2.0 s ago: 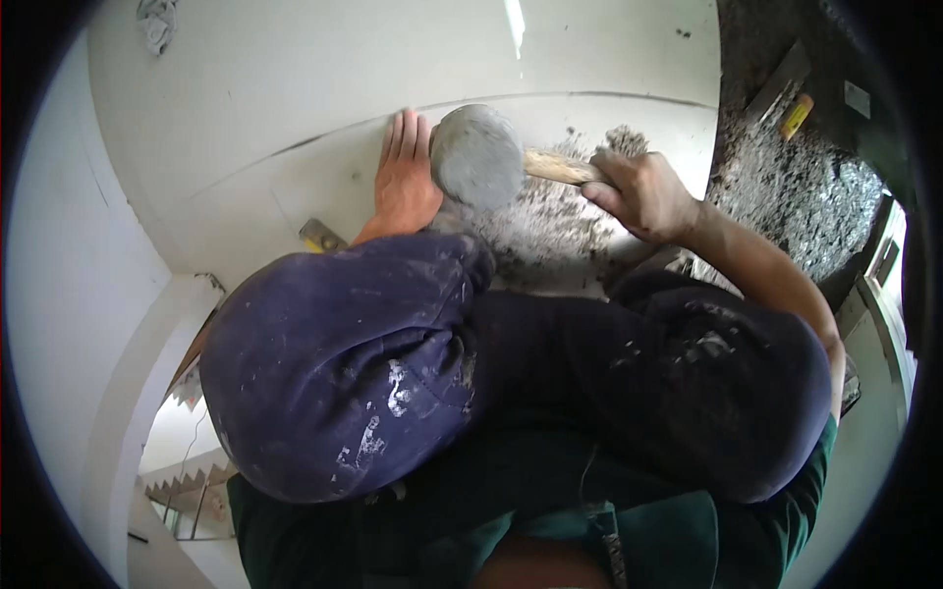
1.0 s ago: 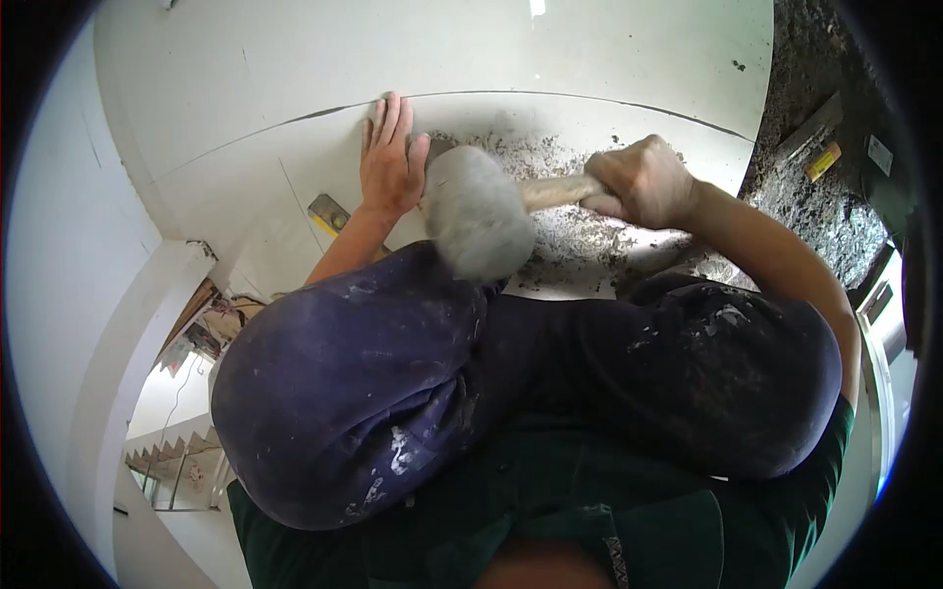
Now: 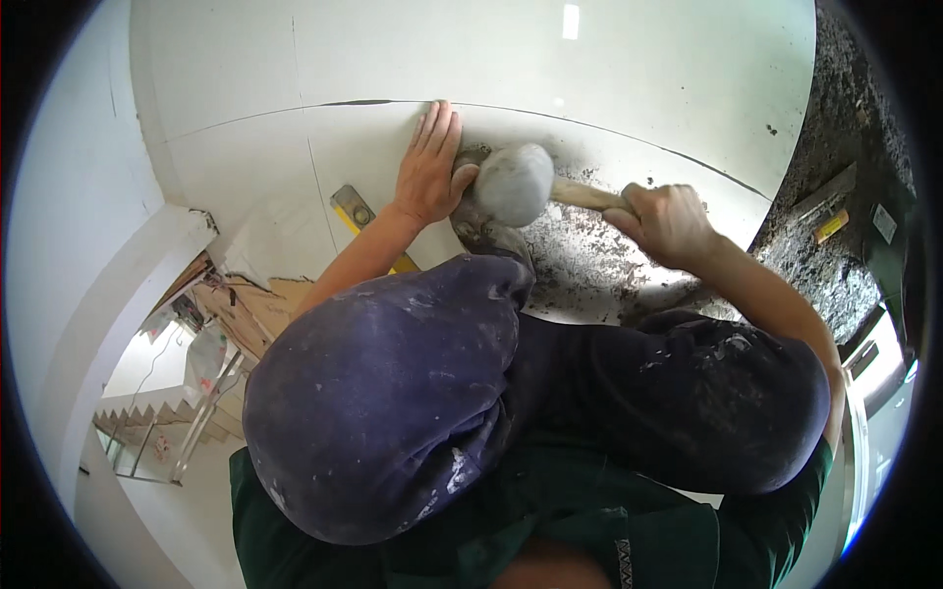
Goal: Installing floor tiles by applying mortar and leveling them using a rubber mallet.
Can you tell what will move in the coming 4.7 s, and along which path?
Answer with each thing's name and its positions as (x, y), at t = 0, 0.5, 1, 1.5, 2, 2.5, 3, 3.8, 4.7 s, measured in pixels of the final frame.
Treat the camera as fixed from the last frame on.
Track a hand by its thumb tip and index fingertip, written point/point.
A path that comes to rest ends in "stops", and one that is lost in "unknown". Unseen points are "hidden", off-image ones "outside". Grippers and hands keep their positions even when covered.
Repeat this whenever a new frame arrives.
rubber mallet with wooden handle: (541, 188) (523, 210) (534, 181) (564, 237) (436, 171) (407, 173) (442, 137) outside outside
left hand: (474, 164)/(456, 110) (449, 148)/(427, 105) (440, 147)/(425, 102) (438, 147)/(427, 102) (431, 191)/(393, 150) (446, 201)/(398, 147) (448, 189)/(420, 143) (451, 199)/(384, 156) (375, 125)/(329, 105)
right hand: (603, 220)/(634, 221) (599, 230)/(627, 220) (591, 213)/(621, 209) (625, 226)/(651, 223) (510, 172)/(560, 161) (482, 177)/(534, 166) (487, 155)/(530, 142) outside outside

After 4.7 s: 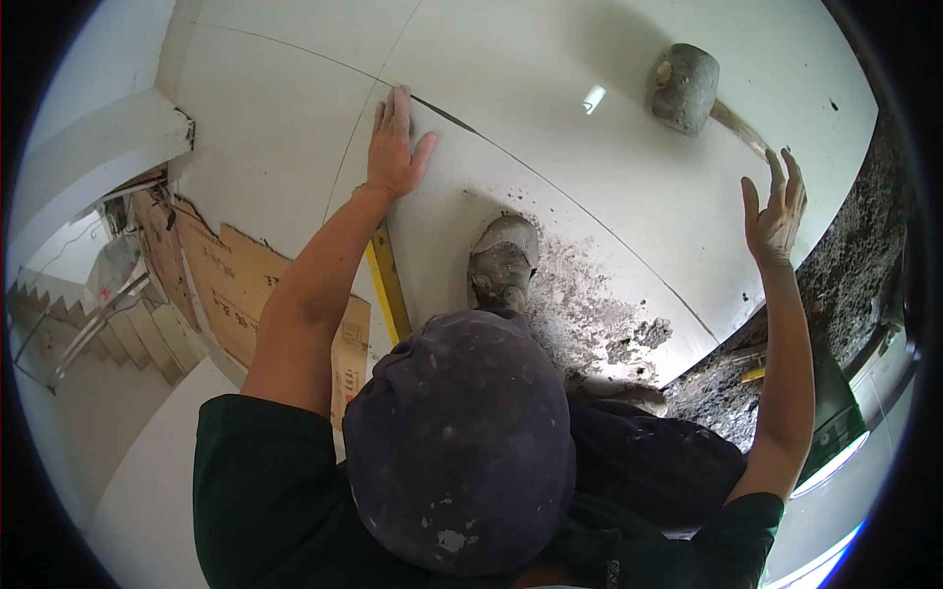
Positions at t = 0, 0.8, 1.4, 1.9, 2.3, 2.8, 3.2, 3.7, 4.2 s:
left hand: (434, 136)/(402, 91) (706, 322)/(739, 286) (710, 321)/(749, 311) (642, 270)/(661, 220) (634, 301)/(650, 260) (692, 373)/(722, 336) (718, 337)/(757, 311) (704, 291)/(747, 284) (409, 52)/(406, 21)
right hand: (747, 176)/(769, 147) (791, 345)/(825, 335) (683, 399)/(706, 404) (712, 373)/(732, 374) (706, 366)/(726, 362) (703, 391)/(722, 392) (702, 403)/(718, 405) (710, 398)/(726, 398) (709, 319)/(735, 291)

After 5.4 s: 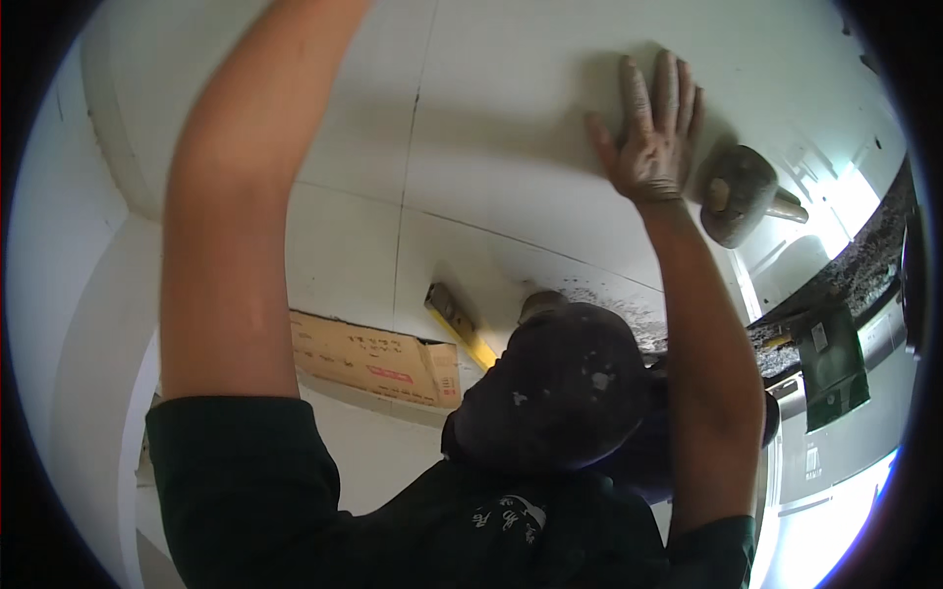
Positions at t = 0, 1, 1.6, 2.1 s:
crumpled gray rag: hidden (605, 312) (434, 328) (369, 304)
right hand: (590, 117)/(624, 60) (594, 101)/(638, 44) (532, 203)/(535, 184) (429, 190)/(447, 166)

